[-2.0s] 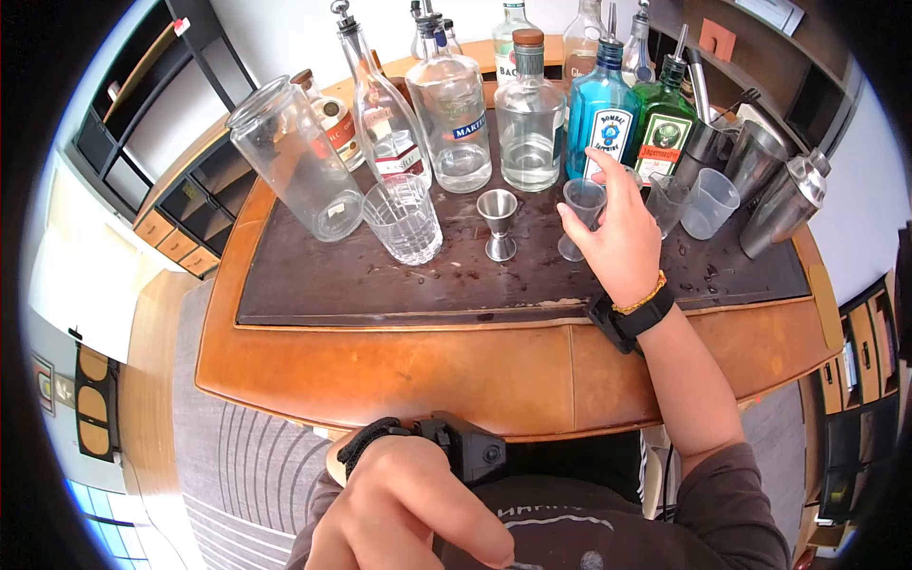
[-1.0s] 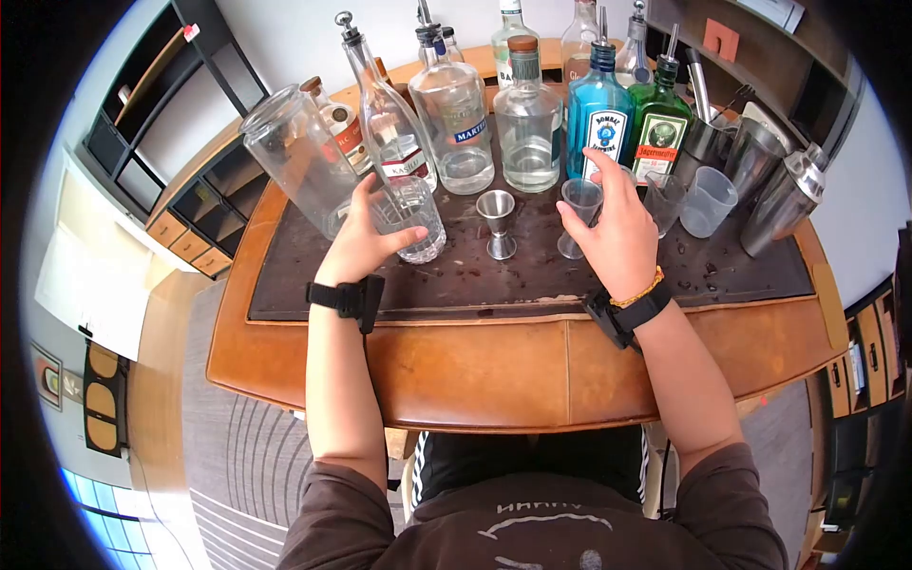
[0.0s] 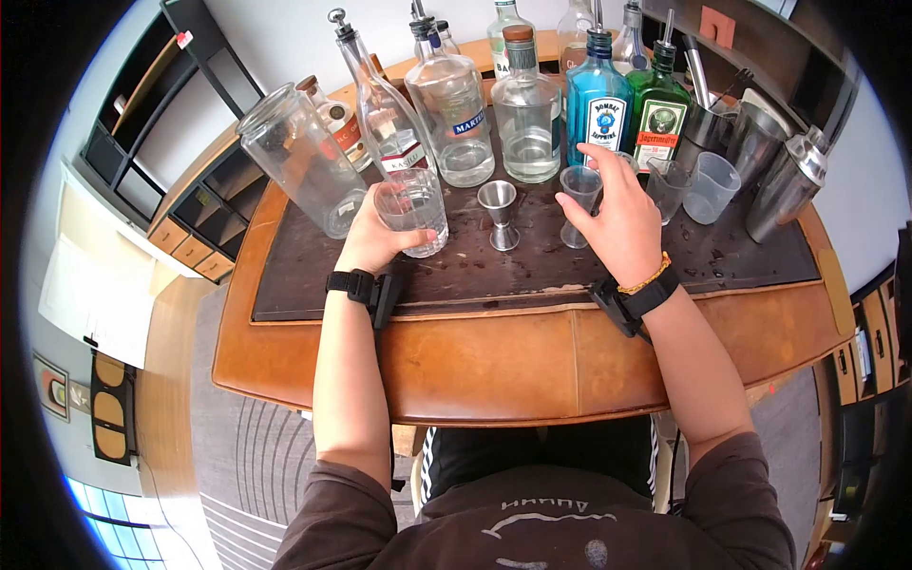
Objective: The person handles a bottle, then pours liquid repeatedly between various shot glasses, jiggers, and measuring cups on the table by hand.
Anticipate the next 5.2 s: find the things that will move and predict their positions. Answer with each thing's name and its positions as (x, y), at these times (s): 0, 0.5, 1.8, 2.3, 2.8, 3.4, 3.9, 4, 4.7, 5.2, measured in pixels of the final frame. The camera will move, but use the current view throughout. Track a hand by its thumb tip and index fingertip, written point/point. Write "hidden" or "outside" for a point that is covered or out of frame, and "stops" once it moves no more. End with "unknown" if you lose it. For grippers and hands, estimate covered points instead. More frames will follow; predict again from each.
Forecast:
cut-glass tumbler: (413, 214) (422, 182) (460, 166) (463, 166) (458, 165) (461, 165) stops
left hand: (430, 238)/(402, 187) (438, 214)/(389, 156) (445, 200)/(440, 126) (439, 200)/(449, 128) (437, 200)/(449, 128) (435, 198)/(456, 128) (434, 197)/(466, 129) stops

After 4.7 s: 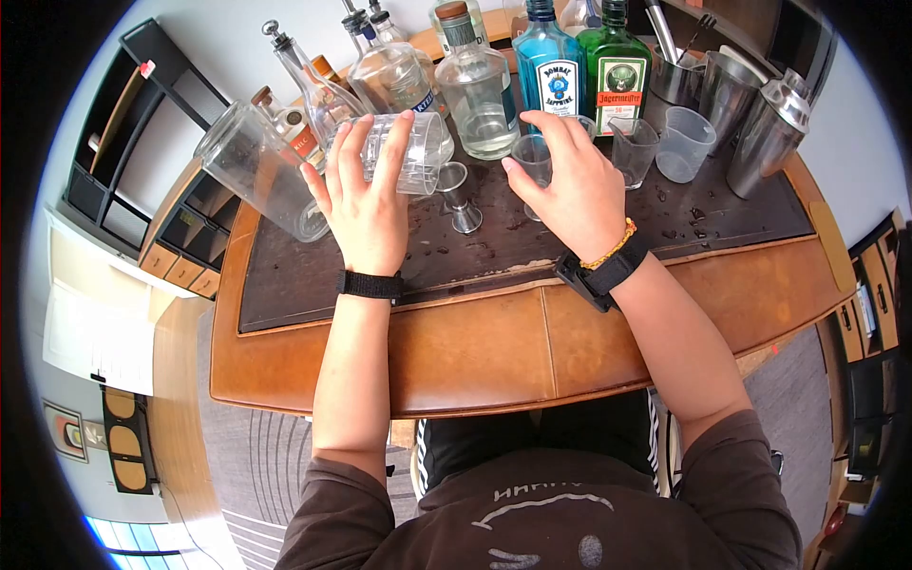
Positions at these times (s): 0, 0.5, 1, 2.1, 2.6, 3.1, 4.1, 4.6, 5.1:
cut-glass tumbler: (398, 154) (398, 154) (397, 154) (397, 156) (377, 156) (369, 201) (352, 209) stops
left hand: (378, 188)/(409, 117) (377, 186)/(406, 117) (375, 185)/(408, 117) (375, 191)/(407, 119) (381, 190)/(356, 125) (392, 212)/(357, 171) (367, 190)/(329, 152) (451, 196)/(420, 149) (461, 203)/(431, 156)

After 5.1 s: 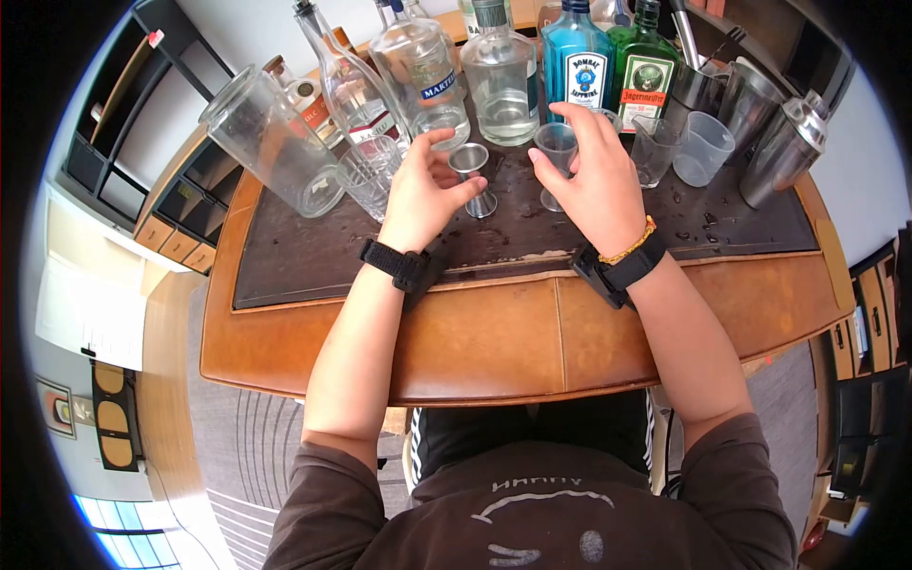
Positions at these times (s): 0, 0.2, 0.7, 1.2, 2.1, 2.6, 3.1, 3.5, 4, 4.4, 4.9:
steel jigger: (475, 180) (474, 179) (473, 180) (471, 179) (455, 159) (455, 157) (455, 154) (461, 152) (465, 151) (441, 153) (439, 177)
clear plastic jigger: (556, 165) (554, 166) (539, 166) (536, 165) (504, 183) stops
left hand: (478, 186)/(451, 136) (481, 188)/(452, 139) (479, 189)/(452, 141) (477, 187)/(449, 140) (467, 170)/(429, 122) (465, 168)/(432, 119) (454, 167)/(439, 121) (448, 167)/(456, 129) (444, 166)/(468, 134) (456, 166)/(430, 118) (444, 184)/(412, 135)
right hand: (537, 154)/(557, 112) (536, 158)/(558, 112) (526, 169)/(551, 120) (527, 180)/(545, 160) (510, 205)/(519, 181) (506, 209)/(516, 185) unknown

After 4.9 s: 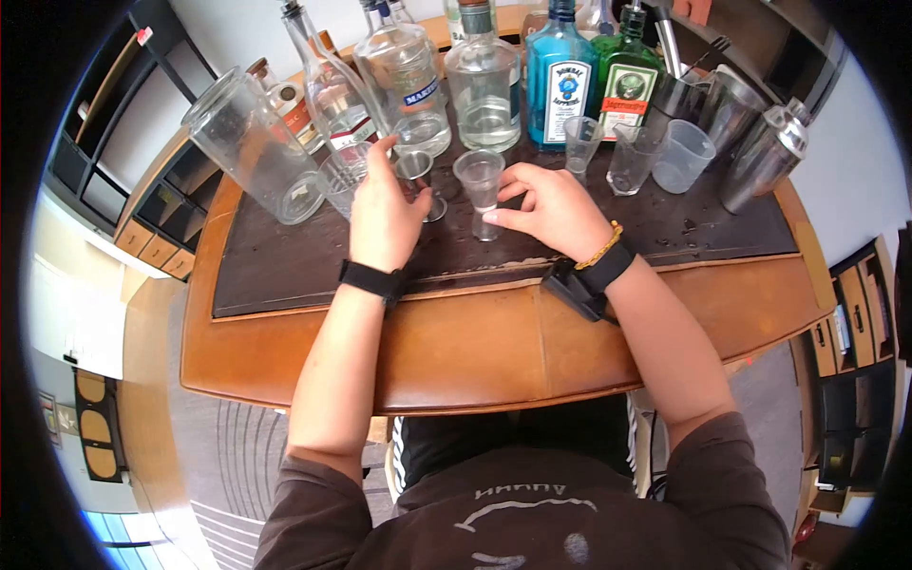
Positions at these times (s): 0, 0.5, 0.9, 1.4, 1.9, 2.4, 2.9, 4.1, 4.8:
steel jigger: (420, 185) (449, 199) stops
clear plastic jigger: (483, 195) (482, 195) (482, 195) (481, 194) (443, 170) (433, 169) (438, 170) (437, 163) (434, 164)
clear plastic jigger: (579, 151) (579, 151) (574, 157) (541, 163) (514, 186) (495, 203) (497, 203) (498, 206) (516, 179)
left hand: (425, 191)/(394, 141) (439, 190)/(411, 144) (480, 203)/(446, 141) (487, 209)/(456, 146) (454, 188)/(414, 137) (442, 191)/(408, 138) (434, 188)/(427, 141) (419, 181)/(452, 147) (436, 179)/(413, 132)
right hand: (490, 217)/(503, 190) (562, 183)/(593, 203) (551, 164)/(578, 183) (524, 171)/(550, 173) (500, 201)/(521, 188) (485, 225)/(499, 203) (486, 231)/(504, 216) (488, 234)/(511, 217) (504, 200)/(515, 182)

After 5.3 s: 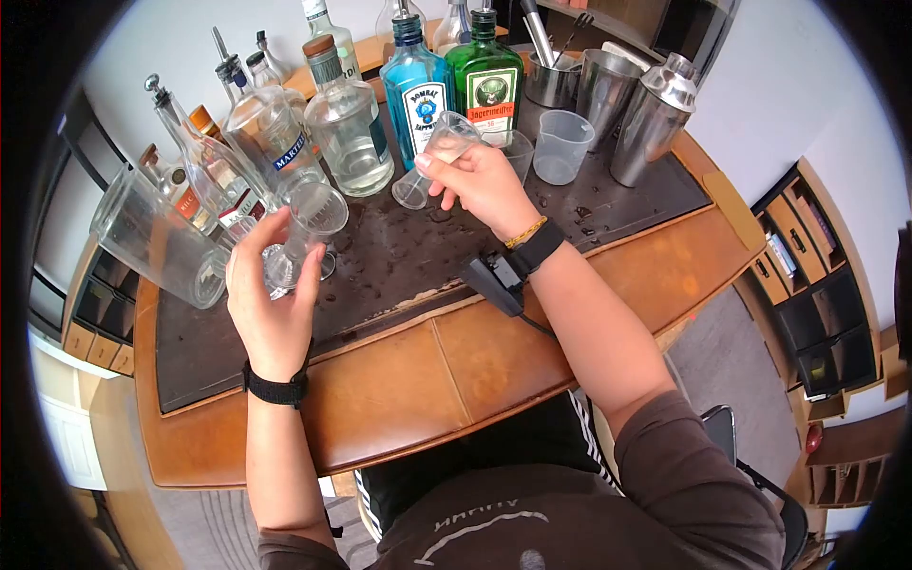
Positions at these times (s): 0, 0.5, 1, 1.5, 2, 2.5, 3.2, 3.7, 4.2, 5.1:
clear plastic jigger: (302, 234) (311, 235) (321, 237) (347, 241) (358, 254) (351, 236) (347, 225) stops
clear plastic jigger: (435, 160) (449, 154) (453, 150) (460, 138) (426, 170) (409, 206) stops
small spouted measuring glass: (512, 157) (512, 157) (512, 157) (512, 157) (512, 157) (512, 157) (512, 157) (512, 157) (508, 164) (533, 112)
left hand: (313, 250)/(283, 212) (315, 251)/(288, 211) (320, 252)/(295, 212) (345, 260)/(312, 209) (357, 267)/(321, 208) (361, 247)/(320, 194) (351, 250)/(318, 221) (373, 269)/(357, 239) (387, 286)/(385, 231) (381, 286)/(369, 232)
right hand: (417, 161)/(420, 171) (438, 143)/(435, 167) (451, 134)/(438, 157) (474, 117)/(445, 139) (418, 162)/(414, 183) (395, 224)/(421, 212) (415, 225)/(439, 199) (456, 208)/(489, 208) (491, 189)/(535, 188) (503, 131)/(531, 123)

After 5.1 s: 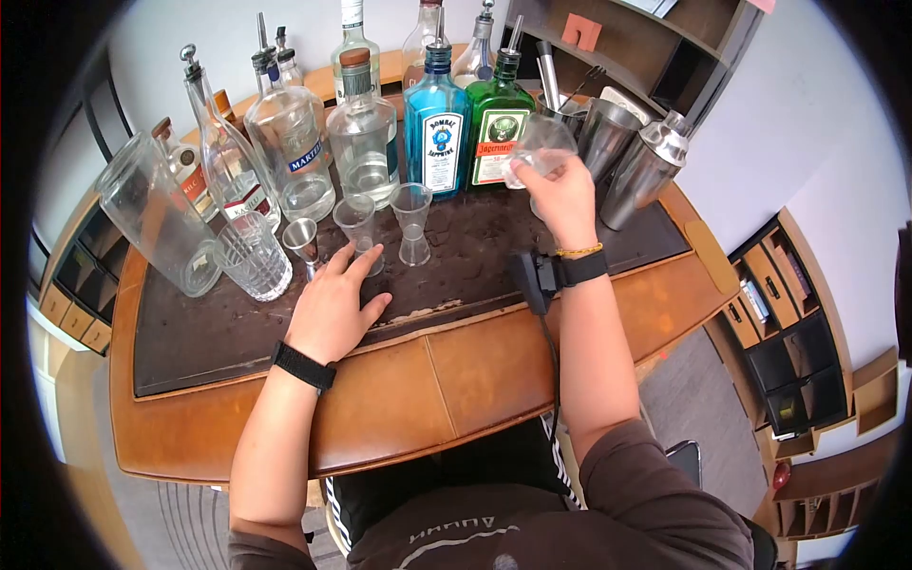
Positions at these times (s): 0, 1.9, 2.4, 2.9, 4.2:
small spouted measuring glass: (539, 152) (619, 147) (620, 146) (616, 148) (580, 135)
right hand: (511, 168)/(536, 163) (597, 144)/(644, 151) (595, 144)/(662, 150) (590, 146)/(659, 148) (605, 133)/(581, 134)

